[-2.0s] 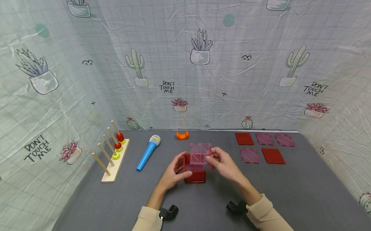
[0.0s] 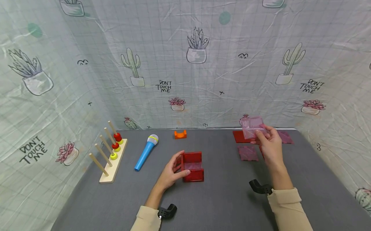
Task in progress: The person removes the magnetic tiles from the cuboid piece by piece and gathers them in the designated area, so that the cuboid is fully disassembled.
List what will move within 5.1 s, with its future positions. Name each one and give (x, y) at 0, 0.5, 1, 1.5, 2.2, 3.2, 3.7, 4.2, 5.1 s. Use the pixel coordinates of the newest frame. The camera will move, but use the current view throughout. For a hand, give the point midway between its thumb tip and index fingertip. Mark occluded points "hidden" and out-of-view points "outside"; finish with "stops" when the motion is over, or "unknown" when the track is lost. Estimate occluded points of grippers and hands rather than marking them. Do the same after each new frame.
translucent purple square magnetic tile: (253, 128) (277, 130) (290, 138) (296, 147) (294, 153) stops
right hand: (257, 127) (281, 130) (294, 139) (301, 149) (302, 157) (300, 159) (299, 146) (285, 134) (240, 135)

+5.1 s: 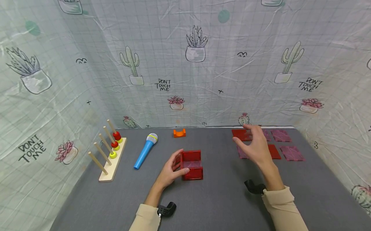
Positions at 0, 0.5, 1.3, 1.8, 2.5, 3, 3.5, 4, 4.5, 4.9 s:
red square magnetic tile: (192, 174) (192, 174) (192, 174) (193, 174) (192, 174) (193, 174) (194, 175) (197, 176) (201, 172) (209, 164)
right hand: (238, 133) (213, 146) (197, 165) (196, 172) (197, 176) (197, 176) (199, 177) (202, 178) (207, 175) (215, 168)

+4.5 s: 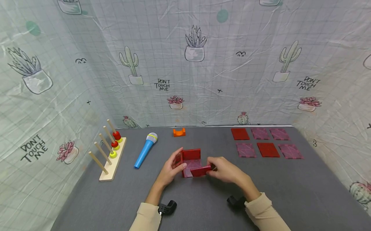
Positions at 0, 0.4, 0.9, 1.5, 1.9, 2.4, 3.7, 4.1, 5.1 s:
red square magnetic tile: (201, 171) (209, 163) (224, 162) (244, 163) (251, 166) (253, 170) stops
right hand: (207, 173) (214, 166) (229, 161) (249, 161) (257, 163) (257, 166) (258, 167) (254, 160) (232, 146)

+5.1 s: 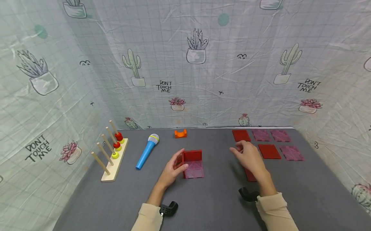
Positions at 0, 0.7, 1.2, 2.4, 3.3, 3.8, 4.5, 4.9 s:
right hand: (233, 147) (220, 147) (212, 150) (198, 157) (199, 160) (199, 161) (200, 160) (203, 157)

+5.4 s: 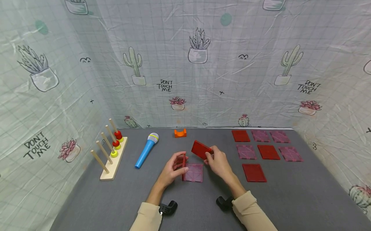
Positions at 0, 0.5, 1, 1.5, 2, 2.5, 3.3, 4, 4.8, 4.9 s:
red square magnetic tile: (202, 151) (204, 148) (209, 147) (210, 148) (211, 151) (212, 152) (229, 145) (247, 139) (274, 159) (275, 162)
right hand: (205, 154) (208, 151) (212, 148) (214, 148) (214, 148) (215, 148) (235, 140) (255, 136) (282, 156) (284, 158)

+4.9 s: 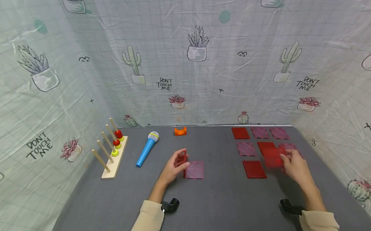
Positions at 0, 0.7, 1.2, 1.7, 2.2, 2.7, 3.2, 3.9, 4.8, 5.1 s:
red square magnetic tile: (275, 158) (278, 167) (277, 170) stops
right hand: (283, 154) (285, 163) (281, 169) (280, 172) (280, 171) (280, 160) (276, 149) (261, 140) (242, 139) (233, 142)

